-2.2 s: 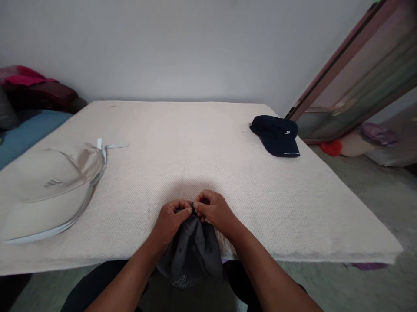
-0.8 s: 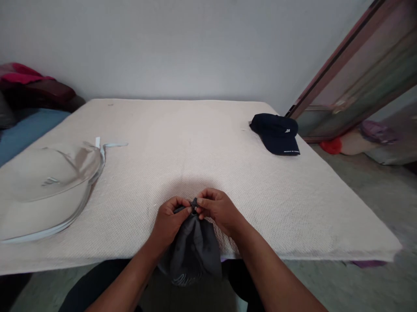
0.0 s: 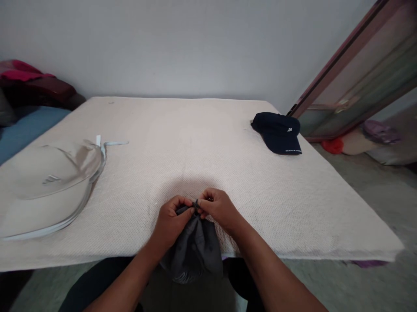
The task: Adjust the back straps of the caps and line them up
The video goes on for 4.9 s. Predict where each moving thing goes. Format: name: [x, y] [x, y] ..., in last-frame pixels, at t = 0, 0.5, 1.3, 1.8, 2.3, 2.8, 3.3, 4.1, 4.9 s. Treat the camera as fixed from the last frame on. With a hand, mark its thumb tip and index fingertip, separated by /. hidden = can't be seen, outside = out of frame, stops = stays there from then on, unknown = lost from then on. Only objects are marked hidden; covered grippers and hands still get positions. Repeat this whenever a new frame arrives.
gray cap with Always lettering: [194, 251] [194, 251] [194, 251] [195, 251] [194, 251] [189, 245] [193, 235] [199, 239] [194, 246]
left hand: [194, 208]/[192, 206] [195, 208]/[194, 206] [194, 207]/[191, 206] [194, 207]/[194, 204] [193, 207]/[192, 203] [172, 184]/[169, 179] [181, 173]/[182, 170] [191, 178]/[190, 175] [193, 184]/[190, 180]
right hand: [199, 202]/[202, 204] [199, 205]/[201, 206] [199, 203]/[200, 205] [198, 203]/[200, 205] [198, 198]/[201, 201] [198, 200]/[198, 207] [210, 175]/[208, 175] [223, 170]/[221, 171] [193, 207]/[188, 210]

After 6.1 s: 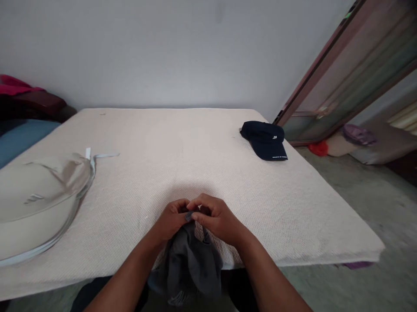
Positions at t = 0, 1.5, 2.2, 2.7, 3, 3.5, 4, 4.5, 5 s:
right hand: [195, 215]/[189, 210] [207, 218]/[195, 216] [202, 211]/[204, 214] [202, 210]/[204, 213] [203, 212]/[201, 213] [203, 208]/[202, 209] [203, 210]/[200, 210] stops

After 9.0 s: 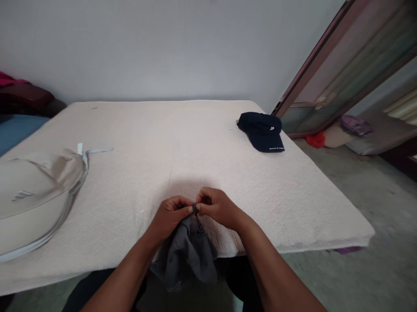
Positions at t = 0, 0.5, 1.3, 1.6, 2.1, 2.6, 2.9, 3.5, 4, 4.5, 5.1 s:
gray cap with Always lettering: [186, 257] [186, 257] [180, 267] [182, 269] [180, 268] [176, 267] [175, 267] [177, 266] stops
left hand: [195, 207]/[194, 206] [194, 207]/[194, 207] [189, 214]/[189, 213] [188, 213]/[189, 211] [184, 211]/[181, 210] [180, 213]/[177, 212] [179, 217]/[178, 215] stops
right hand: [200, 207]/[199, 206] [198, 208]/[197, 206] [189, 215]/[191, 212] [189, 215]/[192, 210] [186, 211]/[191, 209] [181, 212]/[186, 211] [181, 213]/[183, 212] [181, 214]/[182, 213] stops

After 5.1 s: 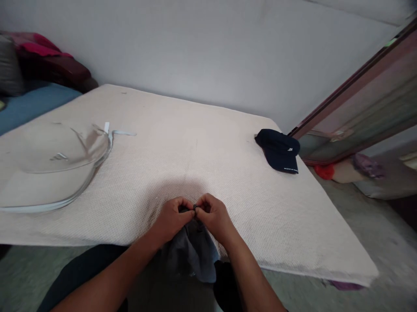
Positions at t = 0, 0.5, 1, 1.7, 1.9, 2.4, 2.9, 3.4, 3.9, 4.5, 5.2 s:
left hand: [194, 211]/[194, 210] [193, 211]/[194, 210] [197, 213]/[196, 213] [196, 214]/[197, 214] [196, 214]/[197, 215] [196, 211]/[196, 210] [196, 210]/[194, 209] [198, 212]/[196, 210] [200, 214]/[197, 211] [197, 222]/[199, 220] [198, 223]/[199, 221]
right hand: [199, 210]/[198, 208] [199, 211]/[199, 211] [199, 215]/[200, 213] [199, 216]/[198, 210] [200, 216]/[199, 211] [199, 210]/[201, 206] [204, 204]/[206, 205] [204, 209]/[203, 206] [205, 209]/[204, 206] [205, 218]/[204, 213] [206, 219]/[203, 214]

